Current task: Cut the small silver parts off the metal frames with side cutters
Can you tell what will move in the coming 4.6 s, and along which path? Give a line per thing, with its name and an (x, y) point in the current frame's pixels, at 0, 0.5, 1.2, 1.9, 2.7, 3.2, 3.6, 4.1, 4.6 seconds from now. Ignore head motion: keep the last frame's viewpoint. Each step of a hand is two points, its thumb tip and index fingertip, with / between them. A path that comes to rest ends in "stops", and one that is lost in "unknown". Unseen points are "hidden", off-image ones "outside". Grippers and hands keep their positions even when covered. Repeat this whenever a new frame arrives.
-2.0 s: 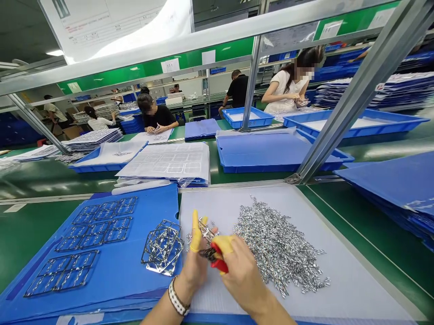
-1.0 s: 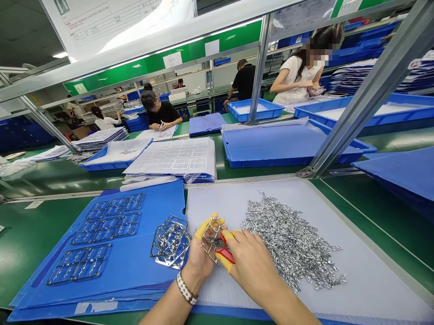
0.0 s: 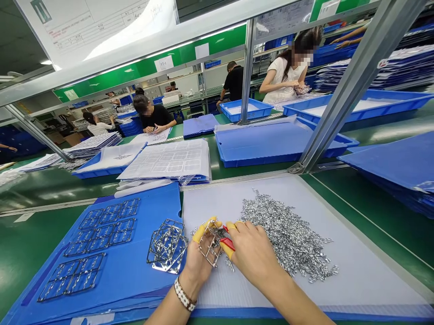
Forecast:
red-handled side cutters: (226, 240) (226, 240) (229, 245) (227, 258) (243, 251) (254, 252) (224, 245) (232, 241) (236, 254)
metal frame with silver parts: (211, 242) (211, 242) (210, 241) (208, 241) (209, 243) (174, 245) (166, 243) (157, 242) (157, 242)
left hand: (207, 227)/(214, 220) (207, 228)/(213, 219) (203, 224)/(213, 219) (201, 223)/(210, 218) (202, 230)/(211, 219) (180, 246)/(184, 227) (171, 245)/(171, 222) (201, 253)/(206, 235) (226, 264)/(228, 264)
right hand: (227, 239)/(228, 230) (229, 239)/(229, 235) (234, 245)/(234, 240) (228, 259)/(227, 246) (244, 253)/(245, 242) (256, 254)/(250, 242) (227, 249)/(220, 237) (231, 243)/(223, 232) (230, 257)/(224, 234)

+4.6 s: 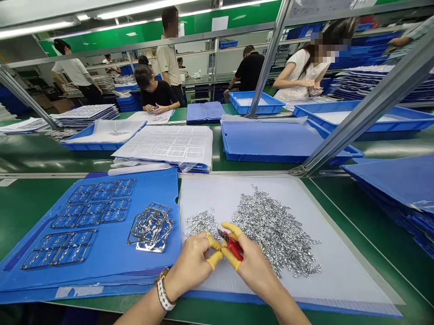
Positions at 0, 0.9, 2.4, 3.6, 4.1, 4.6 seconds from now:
red-handled side cutters: (231, 245) (230, 239) (225, 238) hidden hidden hidden
small silver part: (221, 245) (211, 234) (208, 231) hidden hidden hidden
left hand: (220, 253)/(222, 253) (210, 235)/(212, 240) (203, 232)/(209, 231) (191, 234)/(199, 218) (122, 227)/(129, 200) (93, 200)/(126, 183)
right hand: (226, 247)/(221, 225) (224, 238)/(219, 225) (226, 241)/(222, 231) unknown

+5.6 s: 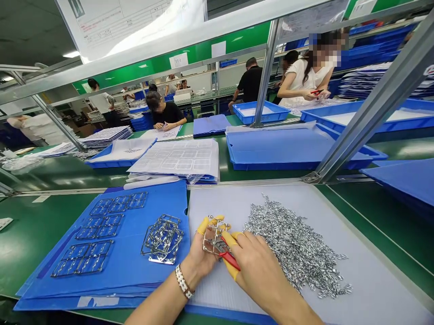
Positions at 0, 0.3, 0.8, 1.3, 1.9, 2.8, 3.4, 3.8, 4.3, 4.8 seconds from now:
red-handled side cutters: (227, 255) (227, 256) (225, 257) (228, 243) (225, 241) (236, 247) (234, 260) (232, 260) (241, 234) (237, 241)
metal frame with silver parts: (215, 237) (215, 237) (217, 240) (216, 240) (215, 240) (216, 242) (215, 240) (215, 239) (223, 238) (216, 223)
left hand: (208, 217)/(223, 217) (208, 218)/(224, 218) (211, 219)/(224, 219) (211, 219)/(225, 219) (210, 219)/(223, 220) (210, 220)/(227, 223) (207, 218)/(225, 220) (207, 218)/(225, 220) (237, 255)/(223, 222) (211, 231)/(199, 209)
right hand: (232, 253)/(223, 235) (230, 253)/(223, 237) (233, 256)/(226, 240) (232, 242)/(228, 227) (233, 242)/(227, 231) (243, 244)/(239, 239) (240, 259)/(235, 245) (240, 259)/(234, 249) (233, 238)/(231, 230) (238, 244)/(231, 229)

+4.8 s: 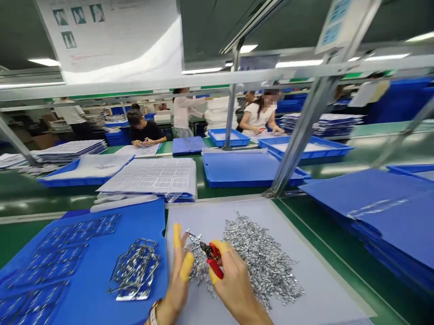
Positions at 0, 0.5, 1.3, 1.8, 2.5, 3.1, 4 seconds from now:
red-handled side cutters: (212, 257) (193, 281) (197, 268) (202, 256) (206, 258) (207, 263) (205, 264)
metal frame with silver parts: (193, 241) (188, 252) (187, 257) (187, 260) stops
left hand: (188, 250)/(177, 228) (181, 238)/(188, 229) (186, 242)/(192, 233) (186, 241)/(193, 233) (185, 241)/(192, 235) stops
right hand: (213, 260)/(207, 245) (199, 277)/(192, 259) (200, 269)/(196, 258) (204, 256)/(201, 242) (209, 258)/(208, 251) (209, 262)/(209, 256) (211, 262)/(209, 258)

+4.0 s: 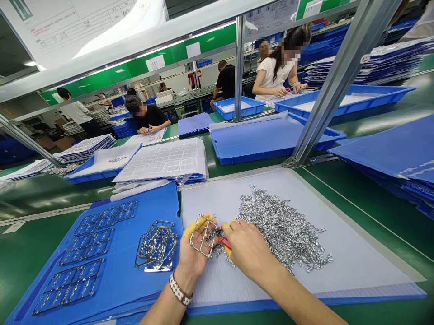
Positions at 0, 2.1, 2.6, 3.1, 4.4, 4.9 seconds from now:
red-handled side cutters: (223, 240) hidden hidden hidden (224, 255) (223, 255)
metal frame with silver parts: (203, 236) (162, 245) hidden hidden hidden hidden
metal frame with silver parts: (127, 211) (121, 213) (119, 219) (154, 226) (212, 239) (212, 239)
left hand: (197, 221)/(205, 215) (138, 211)/(135, 198) (139, 218)/(136, 202) (125, 213)/(150, 195) (202, 218)/(218, 218) (202, 219)/(219, 219)

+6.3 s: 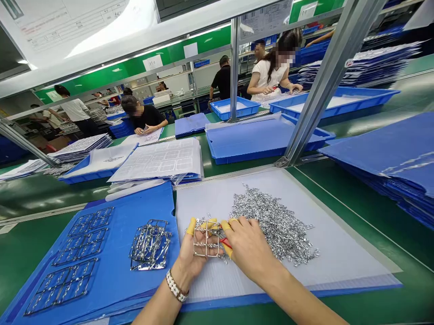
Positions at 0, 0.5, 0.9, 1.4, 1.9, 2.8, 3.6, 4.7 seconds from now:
red-handled side cutters: (225, 240) (226, 244) (223, 253) (228, 244) (218, 236) (209, 241) (209, 241) (214, 232)
metal frame with silver parts: (207, 239) (205, 238) (204, 237) (204, 236) stops
right hand: (229, 236)/(225, 230) (231, 239)/(225, 229) (226, 250)/(222, 240) (225, 245)/(223, 235) (219, 235)/(211, 223) (208, 243)/(206, 229) (209, 243)/(208, 230) (214, 231)/(216, 225)

